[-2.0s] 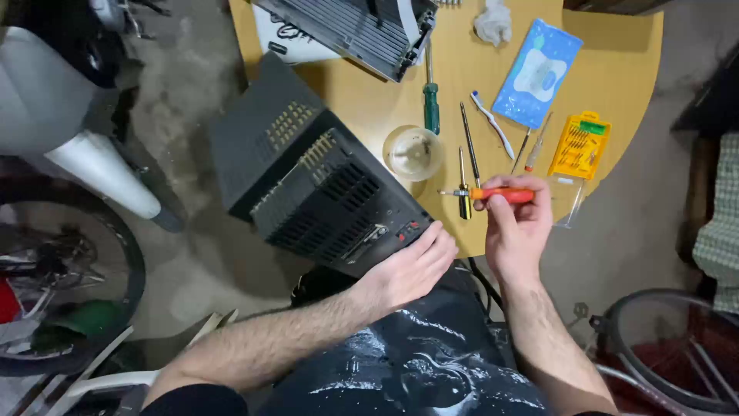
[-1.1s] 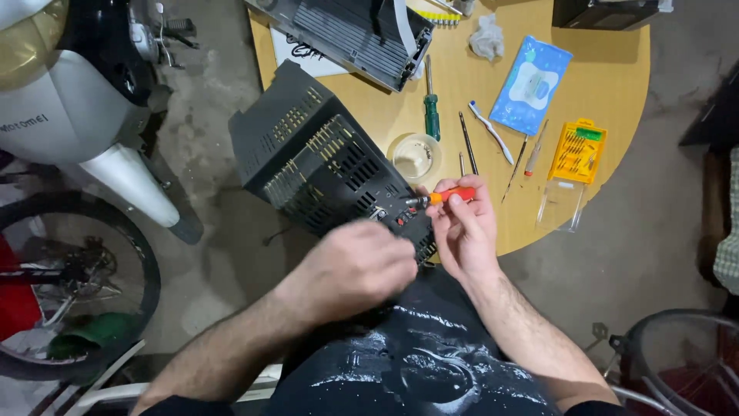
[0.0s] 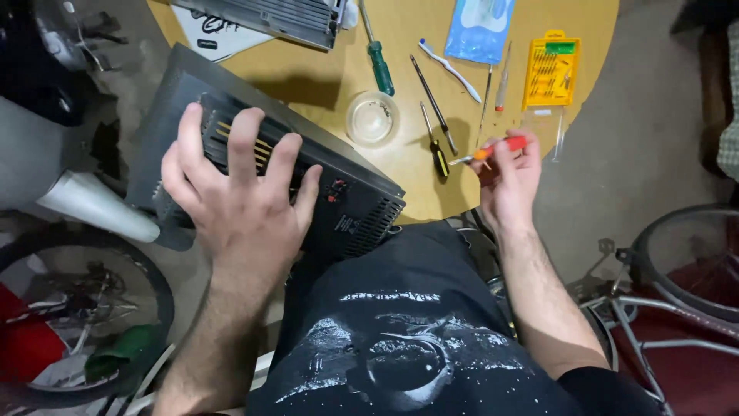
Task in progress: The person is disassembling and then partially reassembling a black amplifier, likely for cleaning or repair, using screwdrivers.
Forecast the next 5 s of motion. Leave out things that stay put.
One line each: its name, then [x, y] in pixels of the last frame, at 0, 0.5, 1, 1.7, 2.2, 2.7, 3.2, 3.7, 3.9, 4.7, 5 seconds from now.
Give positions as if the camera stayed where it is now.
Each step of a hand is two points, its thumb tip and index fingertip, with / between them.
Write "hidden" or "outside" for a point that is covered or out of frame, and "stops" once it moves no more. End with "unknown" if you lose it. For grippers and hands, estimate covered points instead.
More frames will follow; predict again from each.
black amplifier casing: [263, 159] [241, 153] [227, 141] [232, 142] [232, 147] [237, 150] [234, 149] [241, 144] [243, 147] [237, 147] [231, 151]
orange-red screwdriver: [494, 149] [406, 120] [400, 120] [407, 115] [426, 119] [418, 130] [408, 141] [447, 123] [447, 110] [357, 127] [399, 129]
left hand: [313, 162]/[288, 139] [309, 157]/[285, 144] [304, 153]/[283, 144] [313, 160]/[290, 143] [337, 144]/[327, 143] [367, 155]/[334, 137] [357, 149]/[342, 146] [329, 134]/[325, 158] [339, 144]/[332, 146] [317, 135]/[312, 118] [287, 129]/[276, 129]
right hand: [497, 142]/[507, 134] [401, 122]/[402, 117] [396, 125]/[396, 117] [403, 117]/[405, 110] [433, 115]/[432, 106] [430, 126]/[429, 117] [421, 135]/[419, 127] [481, 96]/[464, 106] [431, 111]/[435, 111] [366, 130]/[358, 130] [370, 141]/[372, 134]

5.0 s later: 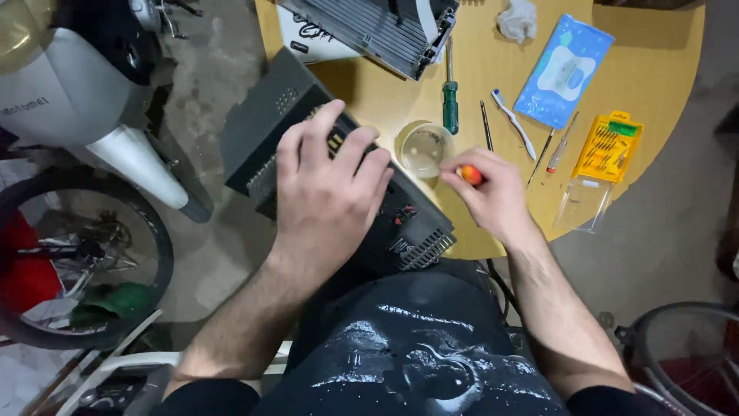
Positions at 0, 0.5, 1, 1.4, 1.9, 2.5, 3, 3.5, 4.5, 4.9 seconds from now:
black amplifier casing: [329, 164] [314, 173] [321, 169] [330, 175] [325, 177] [320, 174] [331, 170] [325, 174] [319, 170] [329, 163]
orange-red screwdriver: [469, 174] [445, 218] [466, 195] [452, 196] [412, 189] [408, 175] [450, 193] [445, 249] [422, 234] [431, 234]
left hand: [388, 159]/[381, 158] [372, 150]/[363, 173] [389, 152]/[364, 154] [383, 144]/[366, 147] [383, 145]/[363, 145] [370, 141]/[362, 145] [396, 195]/[386, 164] [388, 209]/[392, 179] [390, 198]/[391, 177] [356, 261]/[406, 169]
right hand: [439, 177]/[442, 172] [413, 217]/[411, 214] [418, 201]/[431, 194] [409, 202]/[418, 197] [399, 201]/[403, 193] [393, 197]/[410, 184] [427, 200]/[428, 195] [440, 251]/[450, 244] [418, 245]/[424, 238] [428, 241]/[454, 249]

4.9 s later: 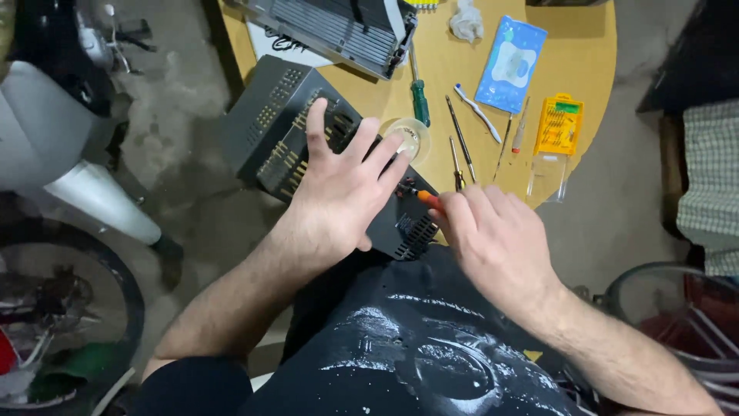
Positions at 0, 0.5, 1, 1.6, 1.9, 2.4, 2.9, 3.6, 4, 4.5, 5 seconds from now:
black amplifier casing: [326, 153] [330, 153] [331, 153] [335, 156] [339, 159] stops
left hand: [360, 247]/[399, 148] [349, 237]/[401, 149] [360, 233]/[409, 157] [359, 235]/[406, 156] [365, 237]/[408, 157] [363, 232]/[407, 154] [363, 237]/[401, 152] [366, 234]/[404, 153] [367, 232]/[403, 155] [365, 237]/[406, 158] [371, 237]/[403, 154]
right hand: [431, 208]/[454, 211] [439, 205]/[451, 192] [443, 216]/[434, 203] [423, 217]/[444, 228] [436, 208]/[450, 220] [426, 214]/[454, 242] [420, 223]/[436, 210] [421, 216]/[443, 204] [424, 222]/[445, 209] [425, 222]/[440, 215] [432, 212]/[438, 212]

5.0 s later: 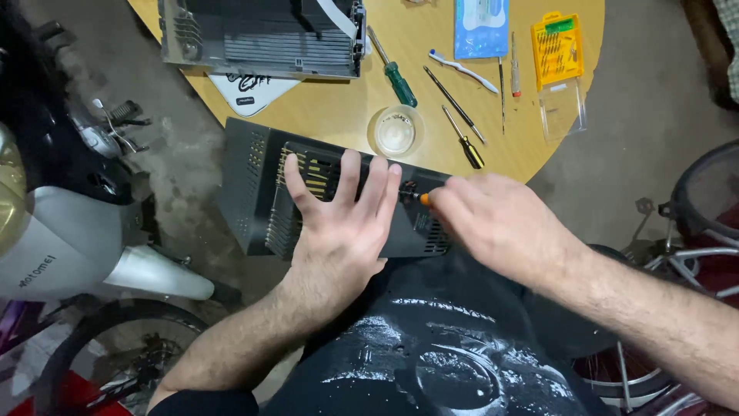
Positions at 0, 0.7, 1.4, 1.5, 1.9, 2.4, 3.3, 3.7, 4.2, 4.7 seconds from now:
black amplifier casing: [333, 191] [329, 191] [340, 189] [343, 189] [336, 192] [334, 197] [331, 199] [321, 196] [328, 192] [361, 192]
orange-red screwdriver: [427, 200] [426, 202] [489, 188] [470, 188] [447, 175] [435, 165] [415, 148] [416, 150] [438, 219] [463, 258]
left hand: [387, 252]/[388, 165] [384, 230]/[387, 169] [378, 261]/[406, 187] [384, 257]/[401, 188] [366, 189]/[335, 159] [281, 229]/[229, 222] [276, 235]/[267, 210] [275, 228]/[264, 202] [321, 211]/[225, 213] [266, 171]/[266, 153]
right hand: [438, 209]/[444, 208] [430, 207]/[454, 212] [459, 211]/[481, 200] [435, 213]/[452, 174] [413, 209]/[425, 174] [410, 211]/[437, 179] [399, 178]/[394, 162] [390, 197]/[392, 160] [413, 273]/[434, 212] [434, 267]/[463, 245]

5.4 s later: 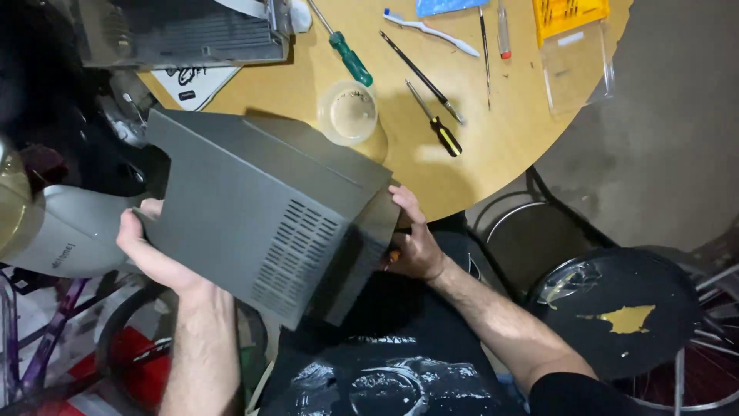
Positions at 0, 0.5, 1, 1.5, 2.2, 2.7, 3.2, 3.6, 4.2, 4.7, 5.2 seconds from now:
black amplifier casing: [271, 214] [288, 210] [292, 213] [291, 213] [298, 217] [337, 208] [336, 183] [350, 203] [369, 215] [369, 216] [362, 212]
orange-red screwdriver: [393, 257] [442, 232] [436, 172] [387, 141] [389, 9] [344, 153] [278, 237] [334, 284] [372, 320] [390, 320] [372, 308]
clear plastic cup of screws: [348, 112] [348, 112] [348, 112] [354, 115] outside outside stops
left hand: [127, 217]/[159, 233] [143, 225]/[166, 221] [195, 231]/[140, 223] [192, 233]/[149, 233] [201, 233]/[170, 229] [227, 212]/[213, 206] [284, 180]/[293, 172] [281, 184]/[289, 178] [286, 184]/[289, 174] [282, 182]/[286, 169] [271, 169]/[280, 166]
right hand: [367, 259]/[386, 226] [435, 242]/[437, 232] [418, 182]/[428, 181] [386, 143]/[388, 135] [390, 14]/[393, 6] [321, 209]/[332, 162] [265, 284]/[269, 224] [303, 310]/[332, 284] [329, 329]/[371, 300] [346, 322]/[386, 299] [325, 316]/[369, 289]

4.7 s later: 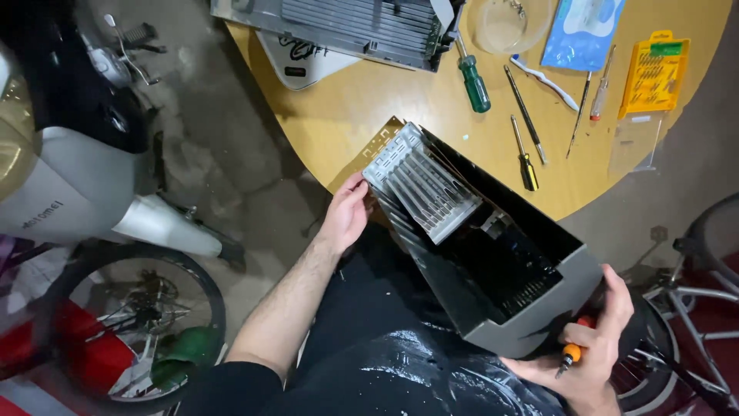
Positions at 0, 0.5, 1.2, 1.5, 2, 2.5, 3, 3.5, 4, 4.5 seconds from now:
black amplifier casing: [479, 240] [477, 237] [464, 233] [460, 231] [449, 231] [473, 234] [487, 245] [500, 245] [479, 248] [474, 240]
orange-red screwdriver: [572, 352] [562, 342] [571, 332] [583, 323] [558, 329] [554, 324] [503, 288] [503, 288] [643, 262] hidden
left hand: [367, 184]/[372, 171] [365, 171]/[370, 168] [347, 158]/[342, 150] [336, 163]/[340, 168] [332, 160]/[339, 166] [374, 165]/[376, 171] [380, 167]/[376, 163] [434, 239]/[437, 227] [361, 197]/[363, 189] [376, 187]/[411, 180]
right hand: [503, 346]/[569, 334] [489, 339]/[560, 326] [509, 345]/[556, 334] [521, 339]/[560, 325] [496, 336]/[542, 323] [492, 332]/[548, 310] [462, 319]/[514, 273] [459, 327]/[512, 285] [637, 250]/[614, 243] [562, 257]/[554, 274]

